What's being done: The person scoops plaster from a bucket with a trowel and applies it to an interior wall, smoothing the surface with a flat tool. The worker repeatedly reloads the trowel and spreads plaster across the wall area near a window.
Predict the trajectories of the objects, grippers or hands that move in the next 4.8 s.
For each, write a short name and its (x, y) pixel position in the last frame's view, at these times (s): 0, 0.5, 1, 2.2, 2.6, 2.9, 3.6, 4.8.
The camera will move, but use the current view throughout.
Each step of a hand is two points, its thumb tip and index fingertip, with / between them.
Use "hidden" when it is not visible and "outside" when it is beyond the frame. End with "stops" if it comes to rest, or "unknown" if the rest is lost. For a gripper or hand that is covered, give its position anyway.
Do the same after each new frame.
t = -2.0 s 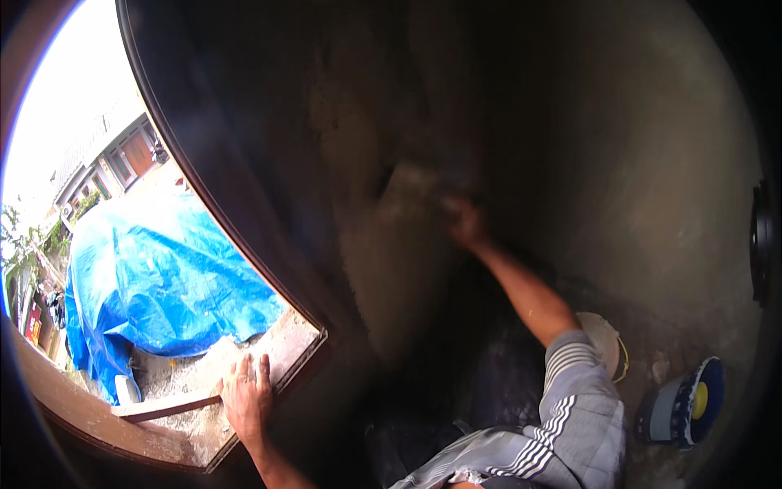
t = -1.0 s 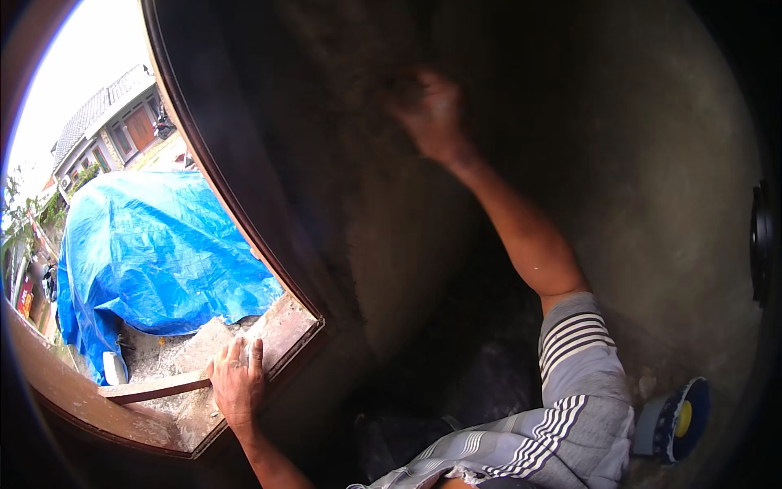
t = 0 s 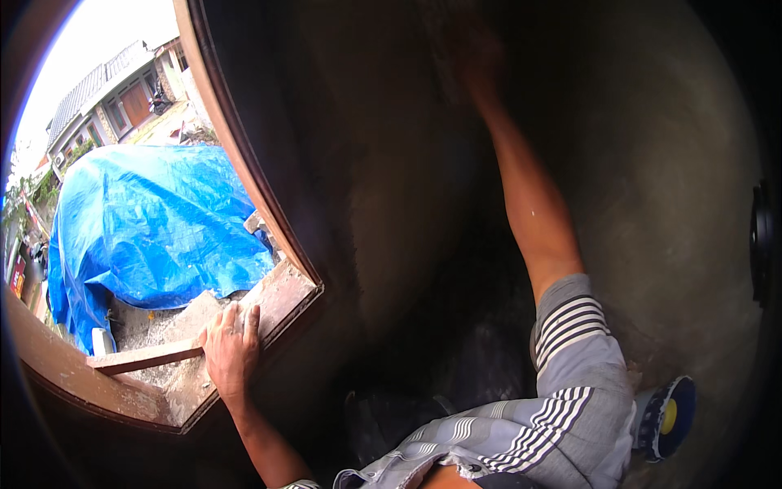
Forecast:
flat rectangular plastering float: (442, 43) (341, 103) (344, 136) (382, 197) (397, 134) (383, 221) (388, 255) (405, 228)
right hand: (450, 30)/(459, 16) (352, 122)/(368, 101) (362, 179)/(385, 147) (385, 233)/(404, 214) (397, 162)/(417, 146) (385, 248)/(401, 235) (399, 283)/(411, 266) (408, 249)/(416, 237)

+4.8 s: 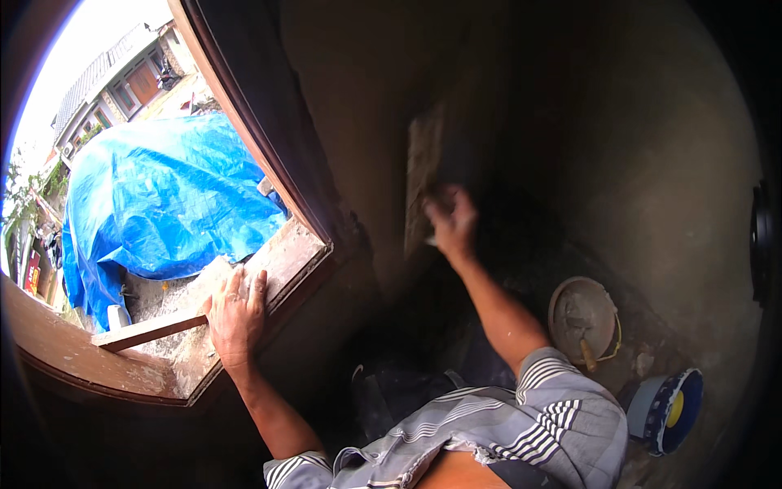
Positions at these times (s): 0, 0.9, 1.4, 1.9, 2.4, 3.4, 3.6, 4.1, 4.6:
flat rectangular plastering float: (423, 181) (430, 195) (351, 131) (502, 66) (483, 117) (468, 18) (396, 48) (430, 17) (455, 205)
left hand: (263, 283)/(241, 272) (253, 278)/(242, 267) (244, 269)/(236, 271) (251, 266)/(238, 270) (249, 269)/(234, 274) (261, 270)/(243, 266) (260, 270)/(241, 265) (258, 266)/(241, 264) (255, 275)/(236, 270)
right hand: (425, 204)/(434, 191) (425, 221)/(441, 209) (386, 169)/(403, 148) (498, 48)/(501, 43) (485, 96)/(488, 93) outside (419, 103)/(430, 76) (440, 52)/(450, 40) (464, 197)/(456, 195)

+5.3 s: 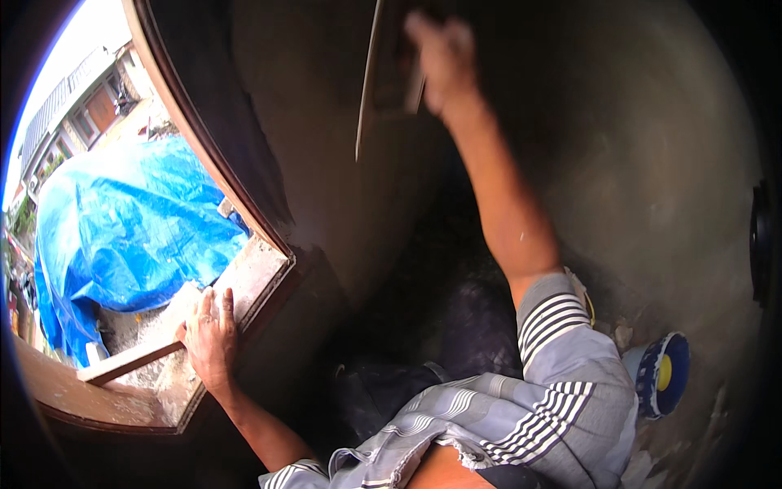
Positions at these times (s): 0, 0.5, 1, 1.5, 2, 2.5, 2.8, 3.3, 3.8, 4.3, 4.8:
flat rectangular plastering float: (376, 73) (402, 156) (406, 162) (404, 7) (437, 195) (467, 271) (439, 316) (451, 318) (536, 201) (613, 65) (583, 21)
trowel with yellow handle: (555, 318) (555, 318) (555, 318) (555, 318) (555, 318) (555, 318) (546, 328) (555, 315) (636, 233) (613, 119) (678, 107)
left hand: (228, 300)/(210, 295) (222, 301)/(206, 295) (231, 310)/(213, 310) (243, 327)/(233, 330) (388, 249)/(444, 272) (461, 280)/(486, 290) (414, 321)/(433, 324) (423, 327)/(440, 329) (513, 200)/(533, 206) (592, 62)/(617, 70) (558, 16)/(588, 21)
right hand: (401, 22)/(398, 22) (394, 166)/(399, 159) (419, 160)/(412, 158) (415, 4)/(409, 10) (465, 186)/(435, 205) (513, 307)/(499, 310) (545, 357)/(560, 346) (554, 336)/(562, 340) (650, 302)/(638, 306) (666, 188)/(670, 161) (734, 181)/(710, 170)

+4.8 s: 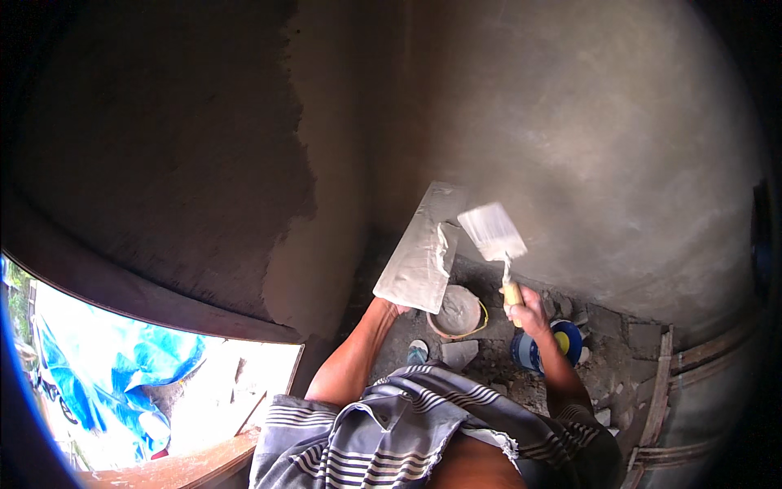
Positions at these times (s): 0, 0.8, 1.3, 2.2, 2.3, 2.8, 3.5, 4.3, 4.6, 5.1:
flat rectangular plastering float: (424, 249) (428, 235) (422, 235) (420, 240) (419, 241) (349, 278) (338, 309) (374, 301) (402, 303) (439, 308)
trowel with yellow handle: (500, 248) (362, 265) (317, 251) (319, 243) (336, 254) (461, 325) (454, 324) stops
left hand: (409, 254)/(428, 248) (415, 251)/(429, 244) (412, 246)/(426, 239) (401, 253)/(420, 246) (397, 254)/(418, 248) (353, 291)/(368, 290) (330, 327)/(340, 330) (355, 317)/(365, 321) (381, 316)/(391, 320) (414, 316)/(429, 318)
right hand: (510, 305)/(503, 292) (367, 308)/(369, 313) (314, 265)/(315, 276) (316, 257)/(316, 268) (336, 269)/(335, 277) (459, 346)/(468, 344) (453, 334)/(454, 336) (446, 332)/(448, 333) (450, 344)/(453, 341) (445, 343)/(455, 332)

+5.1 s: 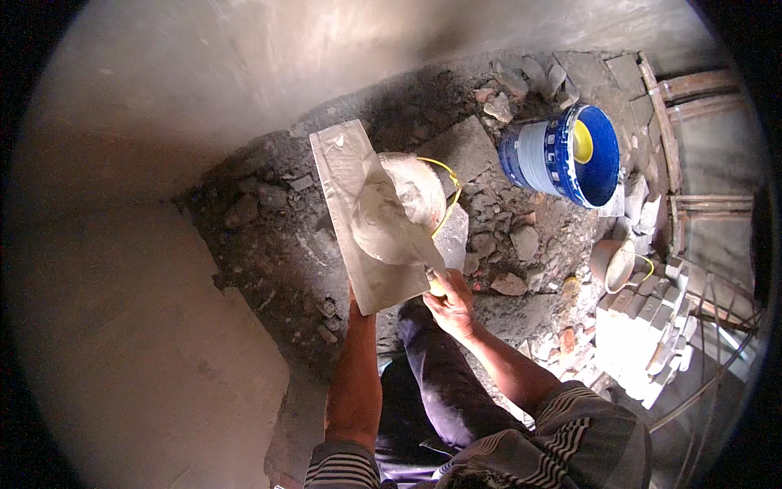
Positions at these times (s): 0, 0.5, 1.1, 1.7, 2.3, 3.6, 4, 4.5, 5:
flat rectangular plastering float: (367, 220) (364, 236) (351, 266) outside (326, 470) hidden hidden hidden hidden
trowel with yellow handle: (406, 242) (399, 236) (395, 220) (588, 404) hidden hidden hidden hidden hidden
left hand: (344, 268)/(365, 249) (347, 293)/(362, 276) (351, 312)/(355, 290) outside unknown
right hand: (427, 291)/(432, 270) (413, 262)/(419, 250) (407, 244)/(407, 224) outside (325, 465)/(284, 476) unknown

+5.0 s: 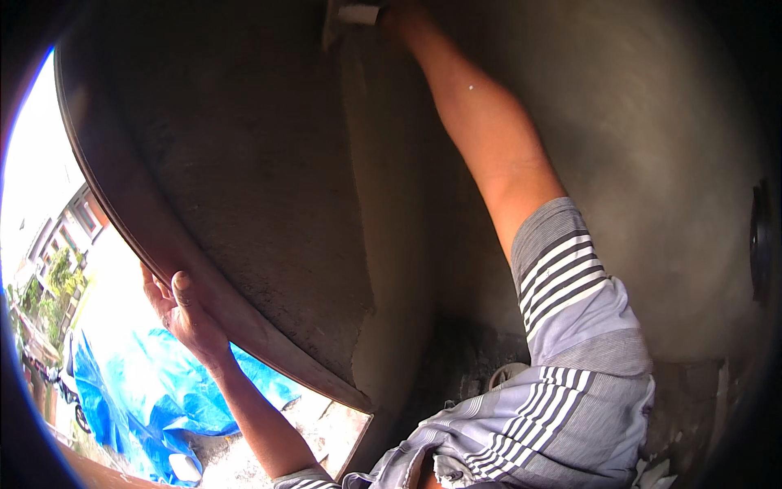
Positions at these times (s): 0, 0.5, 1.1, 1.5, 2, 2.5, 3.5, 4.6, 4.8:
flat rectangular plastering float: hidden hidden (405, 239) (374, 131) outside (396, 13) (396, 14) (354, 39) (363, 23)
left hand: (177, 271)/(147, 255) (166, 286)/(149, 267) (147, 314)/(137, 306) (155, 313)/(139, 308) (161, 308)/(144, 300) (158, 343)/(149, 333) (163, 336)/(155, 326) (161, 340)/(150, 330) (160, 330)/(150, 318)

